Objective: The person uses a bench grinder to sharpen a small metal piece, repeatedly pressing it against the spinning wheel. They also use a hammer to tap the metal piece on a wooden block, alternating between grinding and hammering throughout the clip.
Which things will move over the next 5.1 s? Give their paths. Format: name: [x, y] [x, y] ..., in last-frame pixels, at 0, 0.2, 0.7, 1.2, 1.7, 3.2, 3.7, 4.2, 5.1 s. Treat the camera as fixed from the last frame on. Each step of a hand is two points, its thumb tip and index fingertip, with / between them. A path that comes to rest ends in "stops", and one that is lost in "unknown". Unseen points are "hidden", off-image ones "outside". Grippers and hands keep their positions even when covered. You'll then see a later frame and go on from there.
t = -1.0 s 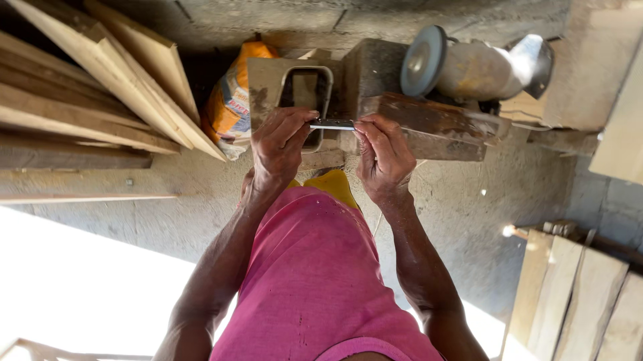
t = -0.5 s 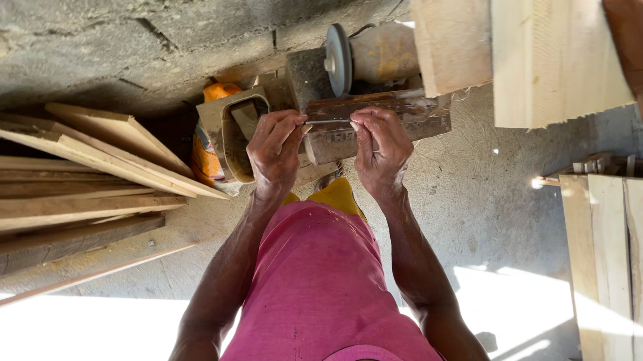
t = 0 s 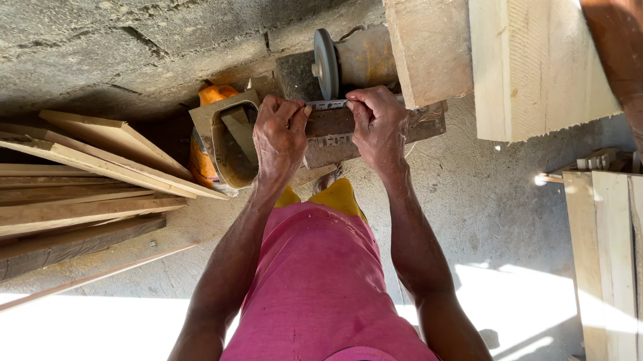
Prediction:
small slotted metal blade: [327, 104] [327, 102] [335, 101] [349, 99] [312, 105] [308, 107] [346, 102] [337, 104] [309, 109]
left hand: [307, 109]/[302, 104] [307, 107]/[299, 103] [314, 107]/[306, 106] [324, 105]/[320, 101] [291, 110]/[284, 110] [288, 114]/[280, 115] [319, 106]/[317, 104] [309, 105]/[308, 105] [288, 114]/[282, 117]
right hand: [352, 100]/[350, 95] [351, 99]/[350, 92] [354, 102]/[361, 98] [367, 101]/[373, 103] [335, 104]/[340, 107] [331, 106]/[335, 111] [369, 103]/[372, 107] [361, 101]/[364, 107] [333, 107]/[336, 111]

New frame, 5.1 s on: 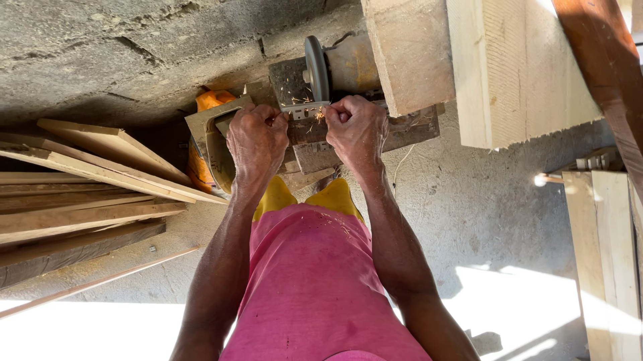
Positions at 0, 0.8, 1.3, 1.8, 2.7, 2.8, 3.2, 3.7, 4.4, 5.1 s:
small slotted metal blade: [305, 110] [335, 104] [339, 106] [302, 110] [340, 105] [346, 104] [343, 106] [303, 109] [319, 109] [299, 149]
left hand: [284, 116]/[278, 118] [303, 105]/[306, 107] [309, 108]/[309, 107] [279, 114]/[275, 115] [315, 110]/[312, 107] [321, 109]/[317, 106] [313, 106]/[313, 106] [282, 114]/[277, 115] [289, 109]/[291, 113] [269, 164]/[262, 166]
right hand: [329, 107]/[332, 111] [360, 104]/[362, 110] [362, 104]/[363, 110] [328, 107]/[330, 112] [362, 106]/[364, 111] [367, 105]/[369, 108] [362, 105]/[366, 109] [328, 108]/[330, 112] [344, 107]/[344, 112] [322, 138]/[323, 131]

